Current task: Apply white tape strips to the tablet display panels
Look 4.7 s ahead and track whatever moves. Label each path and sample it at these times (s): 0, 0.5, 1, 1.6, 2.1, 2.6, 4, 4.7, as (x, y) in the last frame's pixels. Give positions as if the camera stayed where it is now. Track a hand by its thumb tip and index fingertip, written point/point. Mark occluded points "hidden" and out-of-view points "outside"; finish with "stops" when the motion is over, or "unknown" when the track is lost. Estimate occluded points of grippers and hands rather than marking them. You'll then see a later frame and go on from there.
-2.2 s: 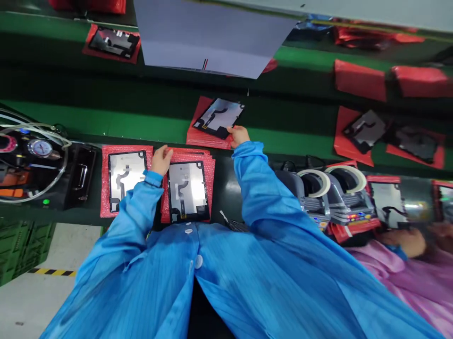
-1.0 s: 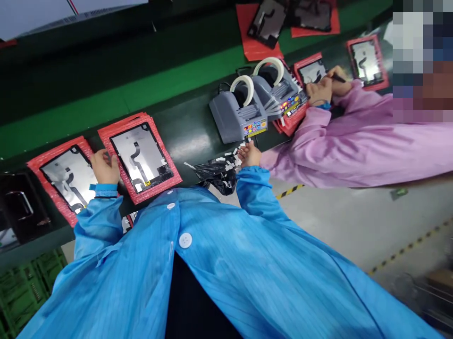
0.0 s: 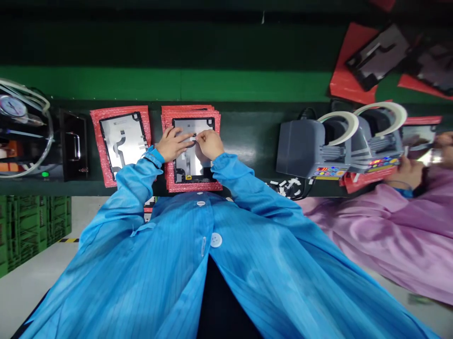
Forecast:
white tape strip: hidden hidden hidden (319, 183) (330, 181) (276, 149) (224, 140) (215, 146)
white tape strip: hidden hidden hidden hidden (309, 177) (249, 165) (210, 154) hidden
left hand: (186, 149)/(194, 145) (187, 149)/(194, 140) (195, 148)/(197, 141) (200, 142)/(200, 132) (221, 148)/(220, 144) (249, 164)/(241, 161) (208, 153)/(205, 156) (208, 144)/(206, 148)
right hand: (196, 138)/(195, 141) (195, 139)/(195, 138) (291, 174)/(290, 179) (317, 182)/(315, 187) (312, 176)/(322, 183) (252, 167)/(268, 152) (211, 152)/(223, 143) (214, 150)/(218, 147)

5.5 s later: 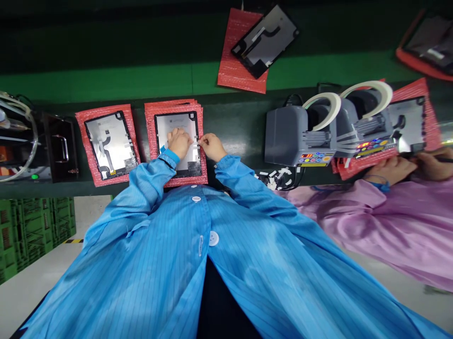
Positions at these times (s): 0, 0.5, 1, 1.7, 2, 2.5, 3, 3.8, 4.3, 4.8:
tablet display panel with red bubble sleeve: (177, 144) (176, 145) (166, 142) (112, 145) (108, 142) stops
tablet display panel with red bubble sleeve: (265, 40) (265, 40) (265, 40) (233, 35) (225, 33) (203, 114) (178, 144) stops
white tape strip: hidden hidden hidden hidden hidden hidden hidden (295, 163) (188, 134) (175, 135)
left hand: (192, 141)/(189, 146) (155, 141)/(152, 138) (140, 146)/(142, 147) (92, 144)/(87, 144) (141, 117)/(138, 115) (160, 137)/(163, 140) (154, 150)/(156, 150) (162, 131)/(163, 131) (172, 150)/(177, 143) (173, 151)/(177, 143)
right hand: (197, 142)/(200, 144) (198, 135)/(203, 142) (187, 135)/(187, 138) unknown

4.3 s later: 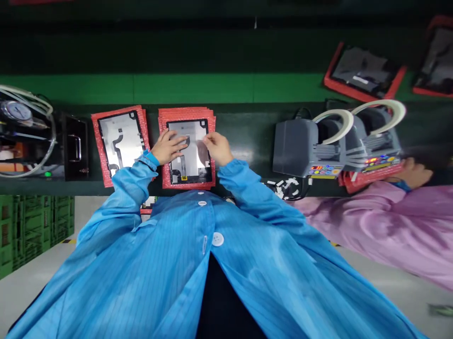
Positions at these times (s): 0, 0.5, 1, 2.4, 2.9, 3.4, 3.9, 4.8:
white tape strip: (200, 140) (186, 140) (186, 140) hidden hidden hidden hidden hidden
white tape strip: hidden hidden hidden (331, 181) (247, 139) (228, 134) (218, 138) (212, 146)
white tape strip: hidden hidden hidden (305, 177) (229, 158) (212, 152) (206, 152) hidden
left hand: (183, 155)/(187, 148) (184, 155)/(187, 148) (183, 155)/(187, 145) (217, 143)/(215, 140) (230, 156)/(222, 158) (208, 151)/(204, 154) (201, 150)/(200, 155) (199, 144)/(200, 144)
right hand: (201, 139)/(200, 143) (191, 139)/(190, 140) (207, 139)/(211, 142) (313, 179)/(325, 184) (228, 157)/(242, 144) (214, 151)/(227, 139) (207, 150)/(215, 139) (212, 151)/(216, 147)

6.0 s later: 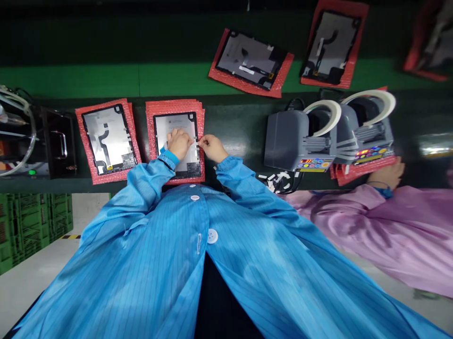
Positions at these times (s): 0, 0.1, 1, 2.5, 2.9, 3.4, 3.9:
tablet display panel with red bubble sleeve: (177, 145) (177, 145) (176, 146) (105, 143) stops
tablet display panel with red bubble sleeve: (251, 60) (251, 60) (251, 60) (196, 58) (191, 40) (179, 126) (177, 138)
left hand: (191, 140)/(189, 145) (191, 140)/(189, 145) (158, 141)/(155, 137) (136, 137)/(133, 136) (169, 96)/(170, 102) (160, 118)/(154, 124) (159, 131)/(155, 130)
right hand: (197, 143)/(199, 145) (198, 144)/(199, 145) (197, 142)/(201, 144) (207, 52)/(220, 50) (209, 49)/(215, 40) (196, 128)/(207, 131) unknown

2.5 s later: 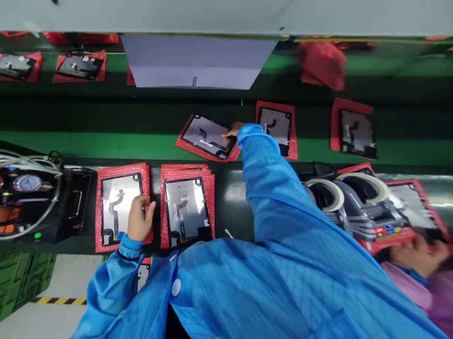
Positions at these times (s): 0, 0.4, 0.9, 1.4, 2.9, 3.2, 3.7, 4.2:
tablet display panel with red bubble sleeve: (207, 137) (208, 135) (194, 196) (190, 203) hidden hidden hidden hidden
tablet display panel with red bubble sleeve: (275, 129) (275, 129) (275, 129) hidden (189, 211) stops
white tape strip: hidden hidden hidden hidden (311, 243) (255, 226) (187, 192) (188, 192)
left hand: (152, 202)/(148, 199) (185, 166)/(185, 170) (174, 181)/(168, 186) (171, 191)/(167, 188) (176, 199)/(176, 196) (182, 202)/(187, 199) (182, 204)/(187, 196) (182, 204)/(188, 194)
right hand: (215, 131)/(225, 131) (221, 138)/(225, 132) (209, 196)/(218, 198) unknown

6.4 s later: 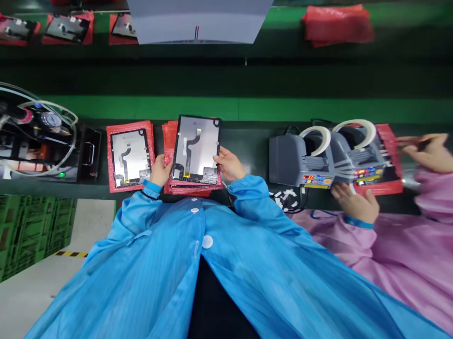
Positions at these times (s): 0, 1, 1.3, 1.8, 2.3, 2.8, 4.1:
tablet display panel with red bubble sleeve: (197, 149) (194, 159) stops
white tape strip: hidden hidden (221, 157) (190, 150) (193, 150) hidden hidden
left hand: (171, 161)/(170, 156) (179, 154)/(181, 152) (186, 163)/(191, 156) (188, 164)/(192, 156) (187, 164)/(192, 152) (191, 161)/(198, 153) (222, 183)/(222, 180)

